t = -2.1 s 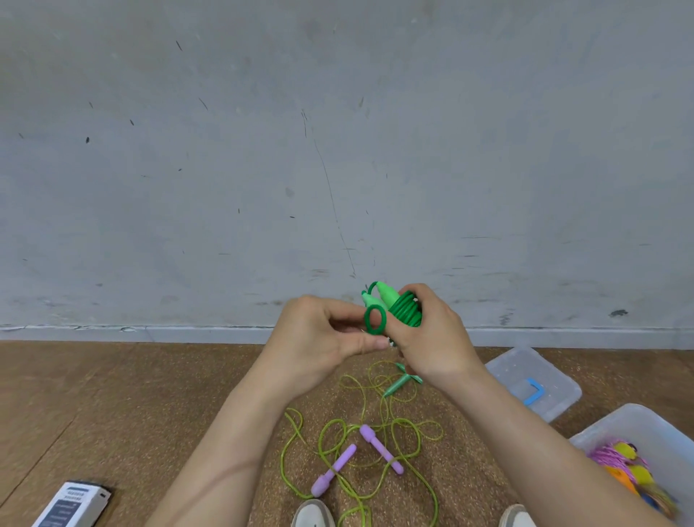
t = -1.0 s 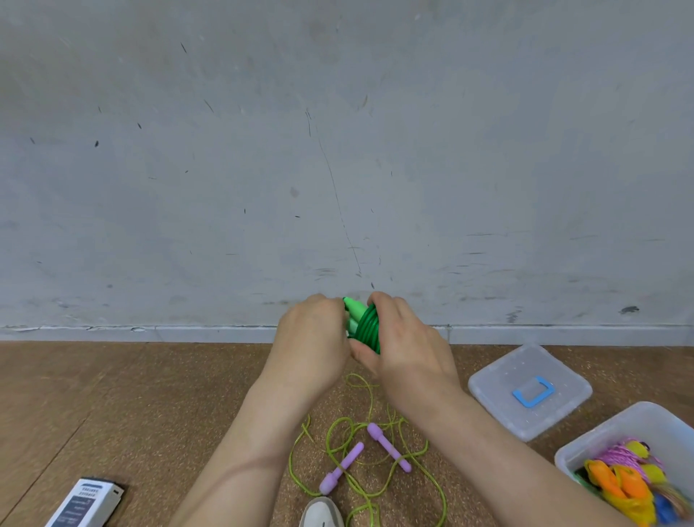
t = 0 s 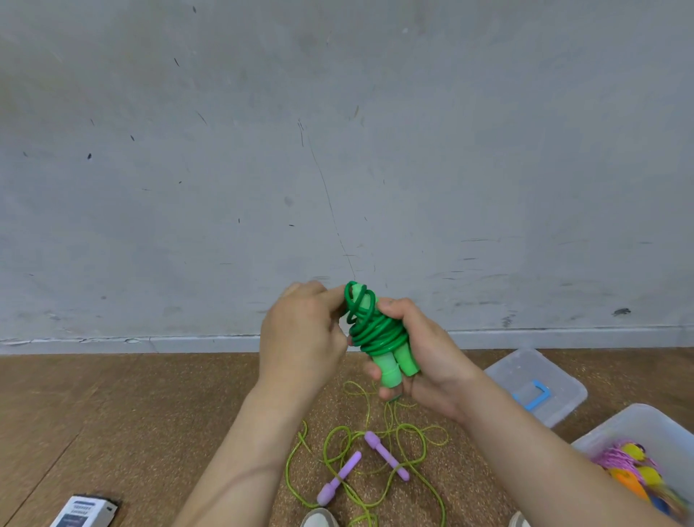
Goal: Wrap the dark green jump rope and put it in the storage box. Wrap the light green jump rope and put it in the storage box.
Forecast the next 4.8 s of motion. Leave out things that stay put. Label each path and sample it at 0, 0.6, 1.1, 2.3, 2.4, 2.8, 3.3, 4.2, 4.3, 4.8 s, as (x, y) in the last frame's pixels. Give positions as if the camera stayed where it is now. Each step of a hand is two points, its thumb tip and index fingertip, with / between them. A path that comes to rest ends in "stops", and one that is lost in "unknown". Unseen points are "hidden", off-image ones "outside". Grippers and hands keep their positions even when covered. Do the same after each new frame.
dark green jump rope: (377, 331) (393, 345) (384, 344) (406, 363) (432, 385) (550, 388) (665, 450) (640, 439) (638, 456) (638, 456)
left hand: (329, 315)/(344, 314) (363, 329)/(360, 331) (360, 343)/(362, 343) (392, 346)/(413, 344) (414, 359)/(437, 366) (522, 361)/(521, 361) (683, 489)/(657, 436) (617, 483)/(615, 451) (612, 488)/(614, 474) (413, 498)/(409, 480)
right hand: (370, 303)/(350, 316) (382, 313)/(383, 340) (378, 307)/(382, 340) (387, 367)/(386, 354) (406, 372)/(406, 369) (550, 399)/(538, 381) (665, 458)/(656, 447) (650, 442)/(659, 425) (635, 427)/(631, 405) (455, 487)/(446, 461)

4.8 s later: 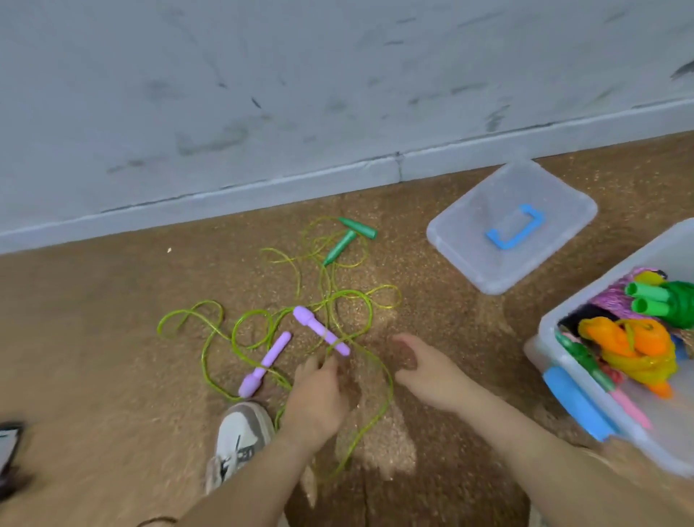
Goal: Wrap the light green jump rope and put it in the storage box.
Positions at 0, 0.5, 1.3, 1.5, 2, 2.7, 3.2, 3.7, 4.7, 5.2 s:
light green jump rope with green handles: (334, 254) (334, 254) (268, 296) (177, 226) (46, 142) (184, 223) (186, 104) (185, 244) (147, 227) outside
lime jump rope with purple handles: (291, 348) (291, 348) (326, 350) (330, 366) (324, 366) stops
left hand: (344, 388)/(342, 364) (349, 382)/(342, 360) outside/(0, 204) unknown
right hand: (397, 372)/(390, 337) (359, 399)/(356, 366) (86, 7)/(47, 61) (91, 168)/outside (115, 429)/(114, 465) unknown

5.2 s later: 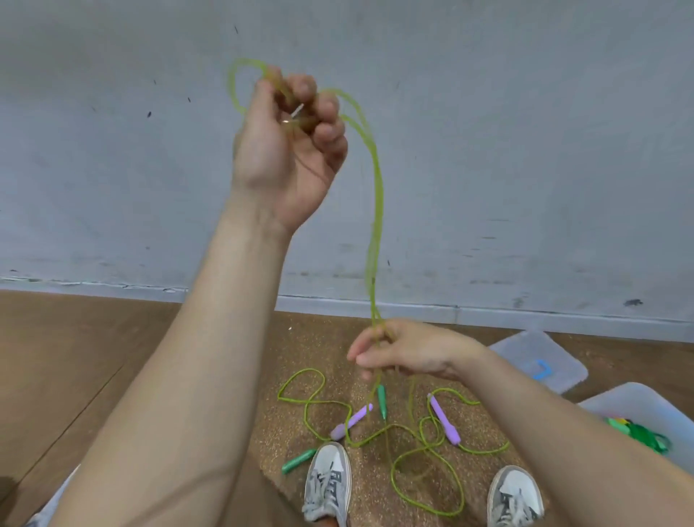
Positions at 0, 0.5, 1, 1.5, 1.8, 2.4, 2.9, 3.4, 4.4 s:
light green jump rope with green handles: (375, 239) (391, 308) (344, 244) (379, 312) (416, 334) (384, 319) (367, 300) (399, 295) (412, 304)
left hand: (286, 76)/(302, 102) (374, 269)/(368, 218) (191, 131)/(214, 155) (206, 225)/(220, 228) (334, 291)/(334, 289) (392, 257)/(407, 259) (342, 234)/(357, 235) (395, 259)/(402, 266) (404, 266)/(398, 258)
right hand: (357, 361)/(348, 357) (392, 274)/(391, 302) (423, 371)/(446, 383) (464, 328)/(471, 351) (428, 280)/(427, 297) (410, 269)/(391, 289) (361, 340)/(355, 339) (393, 297)/(374, 301) (393, 309)/(382, 305)

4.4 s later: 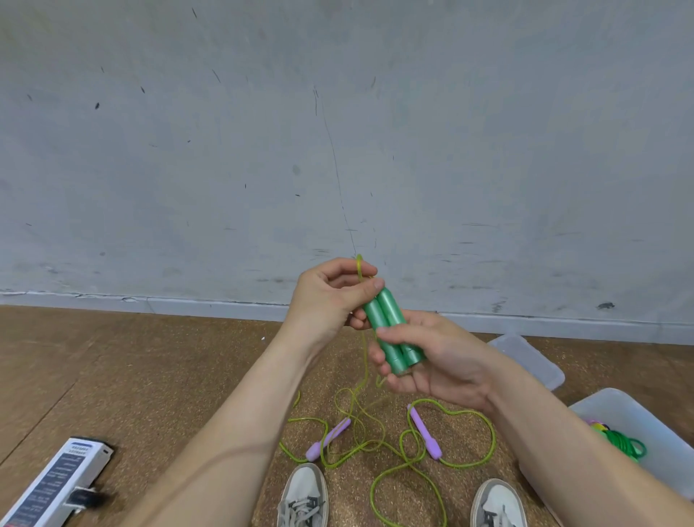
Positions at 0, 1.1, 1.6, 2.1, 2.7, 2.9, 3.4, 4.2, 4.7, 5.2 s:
light green jump rope with green handles: (390, 326) (414, 311) (402, 357) (398, 353) (431, 291) (421, 303) (400, 371) (400, 304) (412, 300) (385, 358)
left hand: (381, 283)/(375, 273) (384, 329)/(390, 323) (404, 356)/(395, 341) (410, 317)/(375, 348) (400, 325)/(403, 317) (402, 319)/(398, 317) (401, 362)/(400, 345) (404, 297)/(395, 304) (402, 322)/(395, 329) (401, 329)/(401, 320)
right hand: (369, 332)/(358, 328) (411, 342)/(418, 340) (377, 376)/(402, 377) (391, 380)/(412, 396) (416, 305)/(427, 319) (414, 322)/(425, 333) (402, 400)/(418, 393) (385, 346)/(405, 346) (405, 323)/(425, 332) (389, 374)/(405, 362)

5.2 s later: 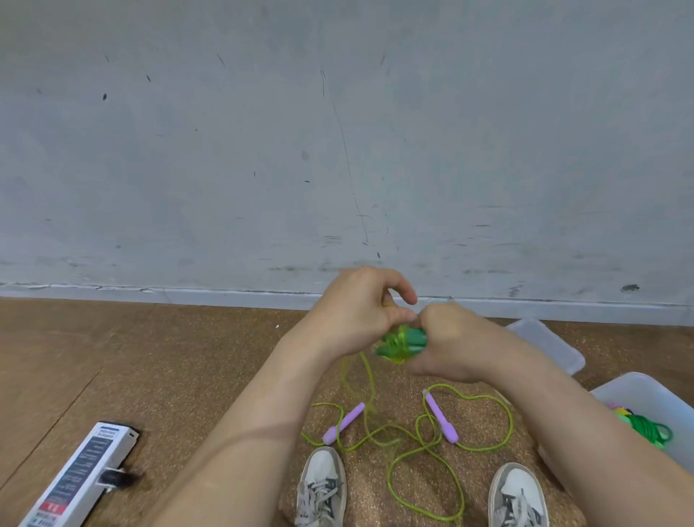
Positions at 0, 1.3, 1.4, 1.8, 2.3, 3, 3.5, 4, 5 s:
light green jump rope with green handles: (400, 343) (425, 276) (422, 288) (406, 338) (401, 305) (427, 294) (388, 357) (405, 289) (403, 348)
left hand: (417, 313)/(417, 304) (419, 299)/(403, 301) (423, 304)/(403, 304) (416, 322)/(406, 310) (417, 292)/(407, 320) (427, 306)/(412, 309) (403, 333)/(403, 328) (390, 301)/(390, 320) (426, 332)/(419, 318)
right hand: (405, 359)/(421, 347) (426, 306)/(428, 309) (424, 317)/(428, 318) (418, 352)/(430, 341) (391, 353)/(412, 348) (431, 323)/(448, 320) (420, 350)/(411, 346) (389, 331)/(420, 332) (408, 373)/(421, 357)

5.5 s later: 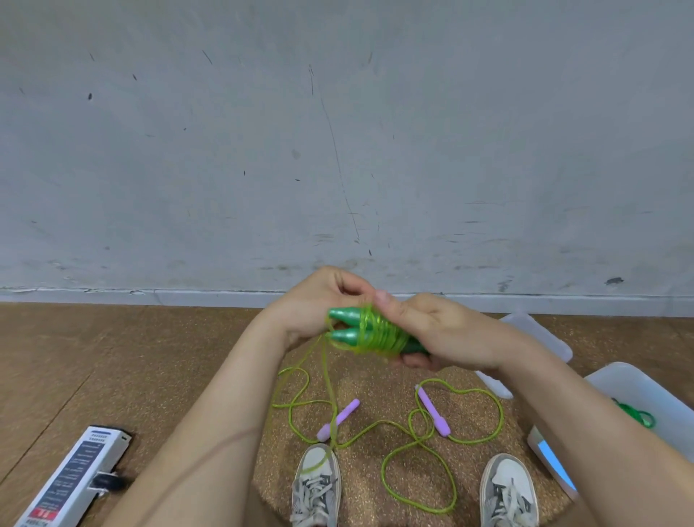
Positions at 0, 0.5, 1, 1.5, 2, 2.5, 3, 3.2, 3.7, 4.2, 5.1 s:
light green jump rope with green handles: (376, 331) (412, 275) (409, 319) (381, 329) (424, 263) (413, 295) (402, 313) (407, 324) (420, 302) (425, 269) (411, 290)
left hand: (386, 304)/(383, 314) (411, 306)/(402, 322) (409, 318)/(404, 321) (392, 287)/(384, 300) (392, 290)/(405, 305) (393, 290)/(396, 289) (377, 290)/(380, 283) (380, 303)/(378, 300) (406, 261)/(407, 256) (406, 260)/(409, 229) (391, 228)/(379, 232)
right hand: (373, 291)/(395, 361) (430, 239)/(421, 308) (396, 272)/(420, 319) (368, 291)/(404, 335) (434, 239)/(424, 257) (399, 287)/(398, 276) (380, 317)/(397, 312) (388, 325)/(400, 328) (417, 289)/(395, 307) (424, 248)/(394, 277) (405, 267)/(367, 288)

